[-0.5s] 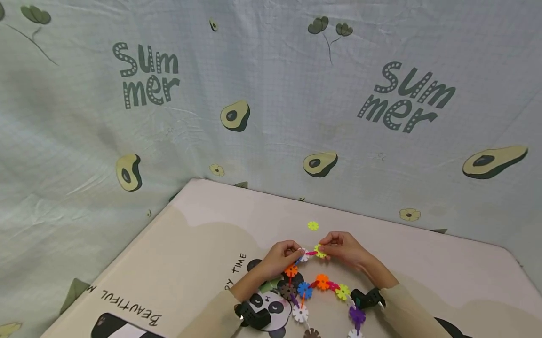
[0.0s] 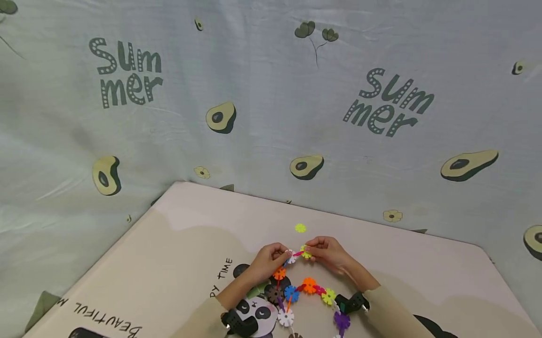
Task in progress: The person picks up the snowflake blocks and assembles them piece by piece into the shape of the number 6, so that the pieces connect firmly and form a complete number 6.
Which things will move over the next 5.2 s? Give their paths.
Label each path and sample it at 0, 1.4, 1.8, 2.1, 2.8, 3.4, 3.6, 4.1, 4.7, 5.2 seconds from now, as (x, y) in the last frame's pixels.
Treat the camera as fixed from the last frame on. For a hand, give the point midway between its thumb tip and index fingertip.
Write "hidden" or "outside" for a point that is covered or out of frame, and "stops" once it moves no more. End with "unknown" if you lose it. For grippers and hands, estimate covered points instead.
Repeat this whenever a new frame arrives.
neon yellow snowflake block: (301, 228) (299, 229) (300, 229) (300, 230) (305, 238) (312, 248) (315, 249) (319, 258) (318, 258) (311, 265)
right hand: (303, 248) (299, 232) (298, 228) (298, 231) (302, 236) (310, 247) (314, 250) (319, 260) (317, 261) (312, 267)

